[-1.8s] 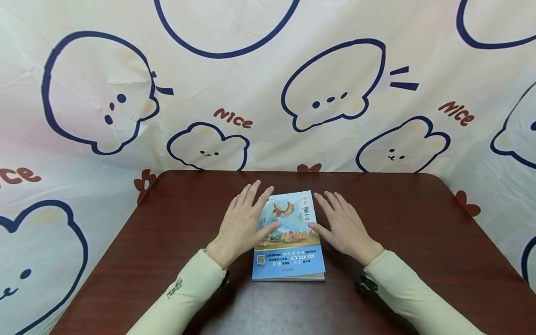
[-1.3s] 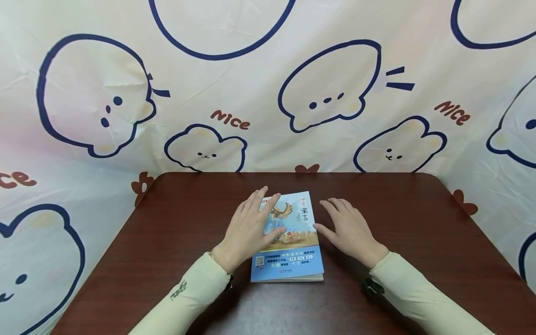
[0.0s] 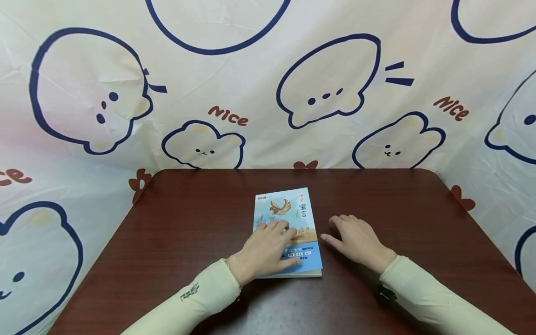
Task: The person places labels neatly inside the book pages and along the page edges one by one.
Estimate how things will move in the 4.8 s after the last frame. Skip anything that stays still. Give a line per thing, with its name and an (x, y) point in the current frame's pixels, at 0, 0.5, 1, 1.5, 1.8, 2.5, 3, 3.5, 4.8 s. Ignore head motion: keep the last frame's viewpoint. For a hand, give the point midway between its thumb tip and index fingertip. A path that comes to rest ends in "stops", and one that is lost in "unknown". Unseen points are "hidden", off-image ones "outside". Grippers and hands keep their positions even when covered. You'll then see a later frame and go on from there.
left hand: (293, 248) (294, 264) (293, 265) (290, 267) (285, 264) (293, 244) (289, 249) (276, 245) (244, 232)
right hand: (322, 230) (322, 236) (319, 241) (318, 241) (318, 244) (311, 255) stops

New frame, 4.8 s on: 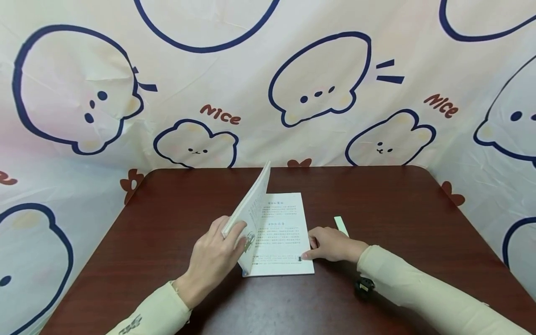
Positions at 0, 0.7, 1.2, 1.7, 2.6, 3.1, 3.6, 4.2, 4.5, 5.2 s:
blue-covered paperback book: (270, 230) (262, 227) (255, 228) (250, 229) stops
left hand: (237, 231) (231, 229) (229, 227) (229, 240) (245, 227) (248, 224) (257, 229) (257, 232) (259, 234) (259, 237)

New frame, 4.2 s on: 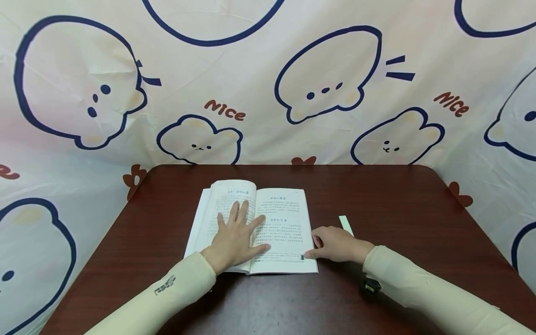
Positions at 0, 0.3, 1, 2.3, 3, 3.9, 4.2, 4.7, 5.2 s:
pale green sticky label pad: (346, 226) (346, 226) (346, 226) (346, 226) (346, 226) (347, 230) (347, 230) (347, 231) (347, 239)
right hand: (306, 253) (307, 253) (307, 253) (318, 234) (334, 224) (341, 229) (339, 228) (339, 225) (339, 222)

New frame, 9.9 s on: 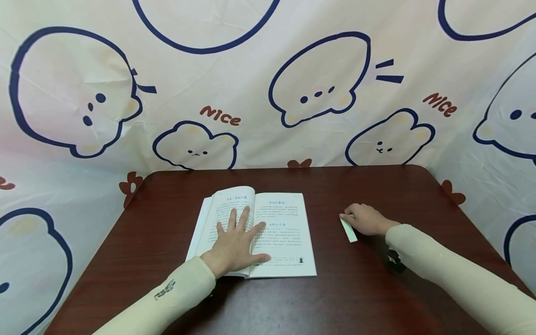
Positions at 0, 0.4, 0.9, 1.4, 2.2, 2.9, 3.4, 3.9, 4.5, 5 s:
right hand: (339, 221) (336, 222) (339, 219) (340, 218) (342, 218) (342, 216) (340, 216) (340, 210) (330, 212) (330, 205)

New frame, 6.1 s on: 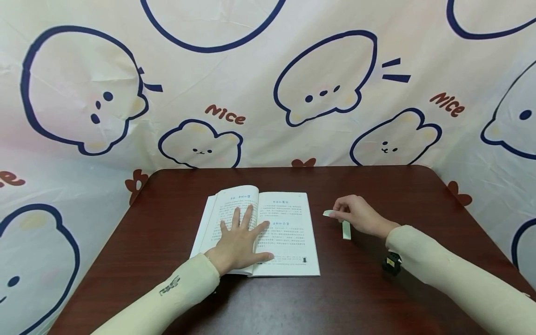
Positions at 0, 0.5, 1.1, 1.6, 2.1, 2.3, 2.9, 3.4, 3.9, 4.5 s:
single pale green sticky label: (329, 213) (323, 211) (317, 208) (312, 206) (307, 207) (304, 207) stops
right hand: (327, 217) (321, 214) (314, 212) (308, 210) (302, 211) (301, 211) (299, 212) stops

